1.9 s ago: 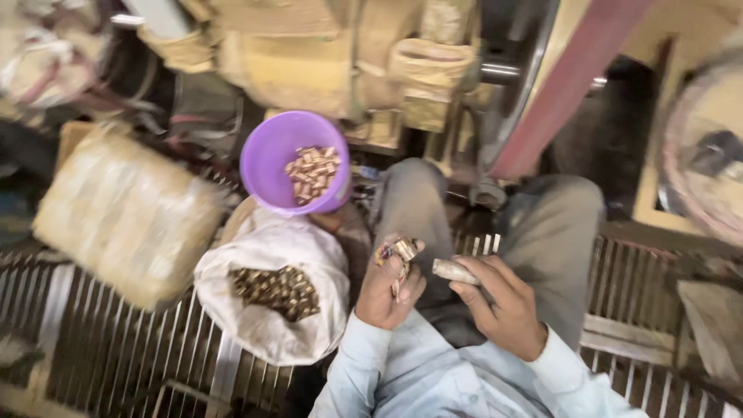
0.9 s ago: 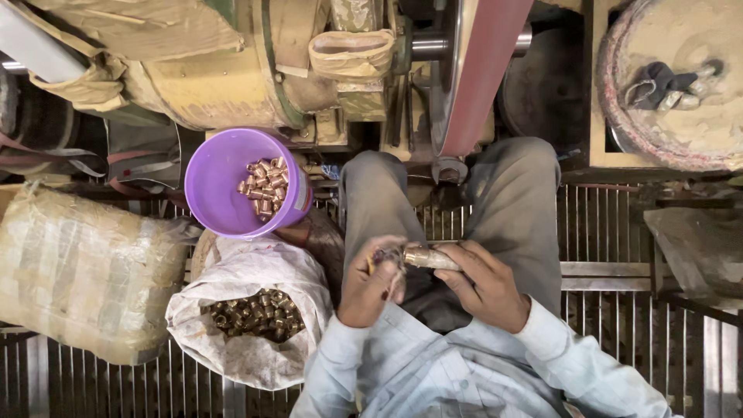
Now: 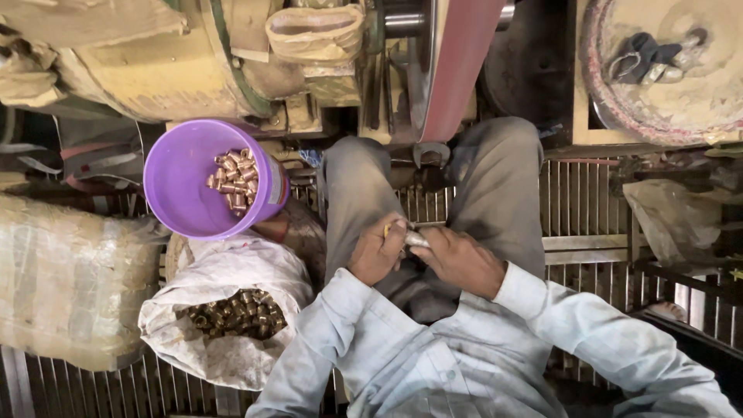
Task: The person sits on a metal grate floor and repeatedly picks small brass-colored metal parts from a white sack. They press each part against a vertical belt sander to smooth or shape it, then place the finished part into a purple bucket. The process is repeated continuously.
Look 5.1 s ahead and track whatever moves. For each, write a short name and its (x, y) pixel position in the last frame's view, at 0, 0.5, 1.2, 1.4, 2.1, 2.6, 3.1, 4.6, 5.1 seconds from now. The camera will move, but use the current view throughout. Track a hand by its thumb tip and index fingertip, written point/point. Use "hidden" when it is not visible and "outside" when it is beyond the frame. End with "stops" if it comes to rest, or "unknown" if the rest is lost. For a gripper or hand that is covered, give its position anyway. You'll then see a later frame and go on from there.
tape-wrapped holder rod: (419, 240) (413, 237) (419, 237) (420, 245) (462, 244) (467, 177) (465, 148) (456, 149) (459, 152)
small brass fitting: hidden hidden hidden hidden (436, 241) (446, 176) (443, 147) (439, 149) (438, 152)
left hand: (401, 223)/(409, 235) (395, 215)/(404, 232) (402, 224)/(407, 231) (403, 224)/(405, 228) (433, 258)/(436, 229) (443, 188)/(449, 169) (447, 156)/(454, 155) (444, 155)/(451, 156) (442, 157)/(449, 158)
right hand: (415, 251)/(427, 236) (411, 224)/(415, 250) (418, 230)/(423, 248) (419, 228)/(424, 250) (458, 254)/(463, 239) (472, 185)/(471, 166) (470, 150)/(469, 142) (465, 146)/(466, 147) (462, 142)/(464, 158)

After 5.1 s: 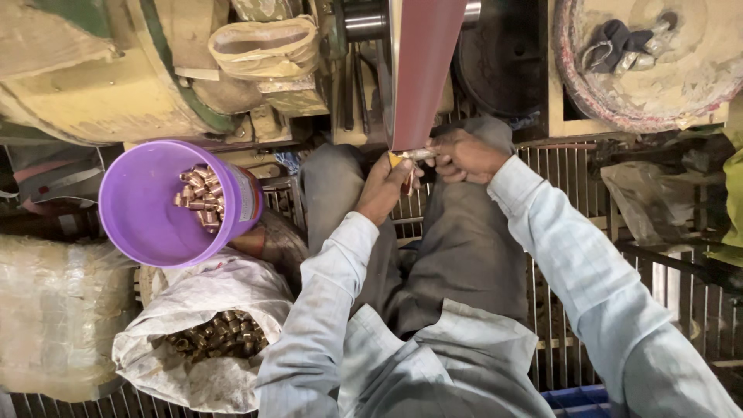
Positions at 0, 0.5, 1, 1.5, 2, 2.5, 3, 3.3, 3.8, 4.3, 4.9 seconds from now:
tape-wrapped holder rod: (425, 153) (430, 167) (422, 151) (419, 151) (425, 149) (423, 150) (421, 152) (426, 152) (435, 167) (423, 152) (421, 151)
left hand: (408, 160)/(415, 160) (410, 178)/(416, 164) (412, 160)/(419, 155) (408, 157)/(416, 157) (409, 162)/(418, 156) (409, 159)/(416, 156) (409, 160)/(416, 158) (410, 158)/(416, 156) (415, 181)/(415, 160) (410, 162)/(419, 156) (409, 160)/(416, 156)
right hand: (427, 143)/(430, 160) (432, 177)/(429, 158) (430, 151)/(428, 149) (425, 146)/(429, 149) (435, 155)/(427, 141) (429, 152)/(427, 148) (429, 141)/(431, 165) (428, 138)/(432, 160) (435, 182)/(436, 158) (431, 157)/(427, 145) (427, 142)/(433, 160)

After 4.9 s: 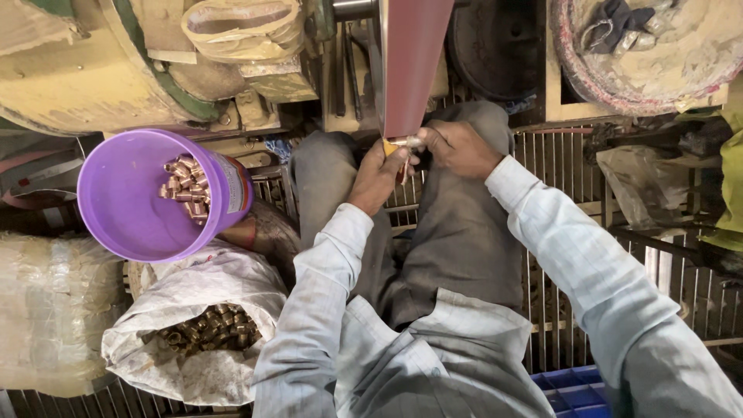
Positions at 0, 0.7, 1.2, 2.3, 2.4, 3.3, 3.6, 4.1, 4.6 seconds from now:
tape-wrapped holder rod: (416, 140) (426, 146) (395, 254) (321, 285) (320, 278) (358, 264) (342, 275) (353, 249) (319, 285)
small brass fitting: (398, 142) (400, 146) (373, 246) (306, 279) (300, 276) hidden hidden hidden hidden
left hand: (403, 150)/(411, 146) (405, 153)/(412, 149) (369, 263)/(380, 232) (303, 269)/(310, 266) (291, 264)/(304, 263) (153, 318)/(156, 312) (259, 290)/(249, 285) (227, 282)/(222, 280) (277, 299)/(281, 275)
right hand: (422, 131)/(428, 150) (418, 138)/(432, 153) (406, 253)/(412, 272) (318, 297)/(330, 306) (314, 298)/(329, 285) (349, 276)/(357, 259) (345, 288)/(343, 269) (349, 264)/(348, 244) (326, 303)/(318, 274)

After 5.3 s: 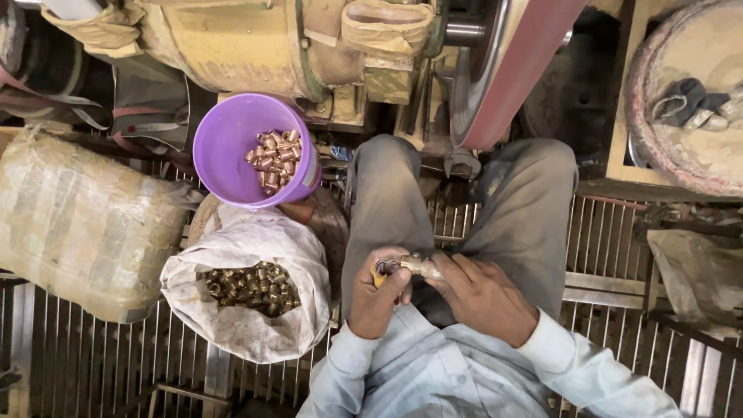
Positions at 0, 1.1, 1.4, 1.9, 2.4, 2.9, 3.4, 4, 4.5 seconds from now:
tape-wrapped holder rod: (433, 271) (444, 272) (455, 260) (488, 250) (508, 181) (501, 163) (500, 163) (502, 175) (500, 225)
small brass fitting: (412, 264) (430, 263) (436, 254) (465, 247) (484, 178) (480, 161) (479, 162) (480, 170) (485, 219)
left hand: (405, 272)/(406, 256) (427, 253)/(432, 262) (419, 243)/(433, 242) (463, 260)/(468, 240) (482, 185)/(488, 183) (484, 169)/(490, 172) (482, 169)/(487, 173) (484, 176)/(491, 172) (492, 235)/(489, 201)
right hand: (432, 284)/(438, 258) (437, 277)/(441, 286) (450, 268)/(451, 267) (485, 260)/(483, 239) (502, 185)/(503, 172) (501, 166)/(499, 159) (499, 165)/(495, 161) (503, 179)/(503, 166) (516, 223)/(503, 229)

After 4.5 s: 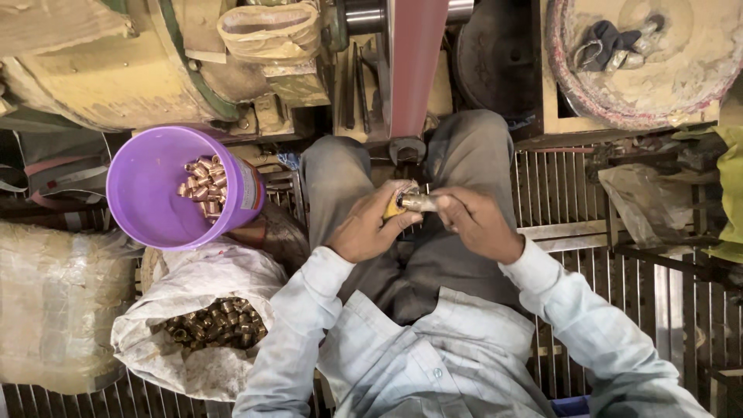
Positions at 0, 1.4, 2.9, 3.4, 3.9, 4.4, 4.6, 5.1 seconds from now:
tape-wrapped holder rod: (427, 203) (420, 137) (417, 134) (417, 139) (427, 139) (425, 154) (417, 139) (415, 135)
small brass fitting: (410, 201) (403, 138) (401, 137) (403, 139) (405, 138) (403, 153) (396, 139) (397, 137)
left hand: (417, 217)/(410, 182) (413, 145)/(420, 145) (411, 144)/(414, 145) (412, 146)/(416, 144) (416, 146)/(419, 143) (412, 167)/(414, 150) (410, 150)/(414, 146) (408, 145)/(414, 144)
right hand: (441, 198)/(432, 205) (425, 141)/(421, 137) (421, 138)/(420, 137) (425, 127)/(425, 152) (423, 127)/(438, 149) (429, 163)/(428, 142) (425, 147)/(422, 130) (424, 135)/(423, 132)

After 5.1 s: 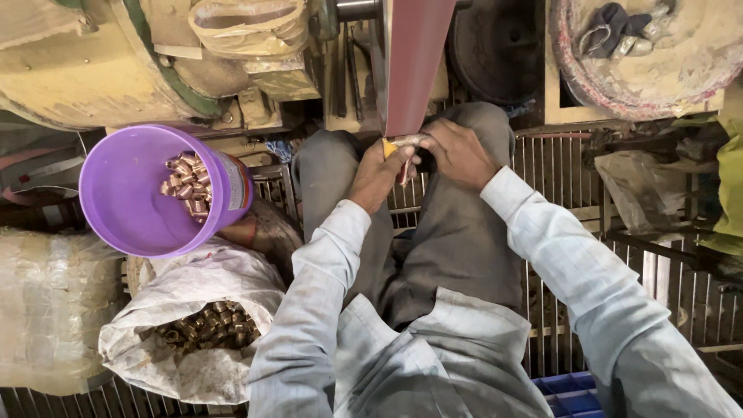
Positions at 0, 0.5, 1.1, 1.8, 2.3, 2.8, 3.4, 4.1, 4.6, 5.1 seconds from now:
tape-wrapped holder rod: (416, 139) (417, 141) (424, 147) (385, 279) (314, 270) (342, 264) (352, 272) (359, 239) (337, 259) (348, 283)
small brass fitting: (397, 140) (398, 141) (400, 145) (358, 268) (300, 267) hidden hidden hidden hidden hidden
small brass fitting: hidden hidden hidden hidden hidden hidden hidden hidden (223, 318) (324, 289)
left hand: (408, 149)/(414, 147) (409, 147)/(416, 145) (412, 154)/(419, 150) (362, 291)/(369, 248) (288, 246)/(304, 251) (87, 217)/(76, 206) (226, 289)/(216, 290) (263, 250)/(253, 248) (226, 313)/(215, 307) (330, 298)/(324, 280)
right hand: (425, 139)/(424, 135) (423, 126)/(425, 153) (420, 135)/(430, 160) (394, 274)/(403, 297) (307, 284)/(331, 282) (340, 277)/(353, 264) (356, 283)/(357, 268) (357, 252)/(359, 238) (346, 271)/(335, 249) (356, 300)/(345, 266)

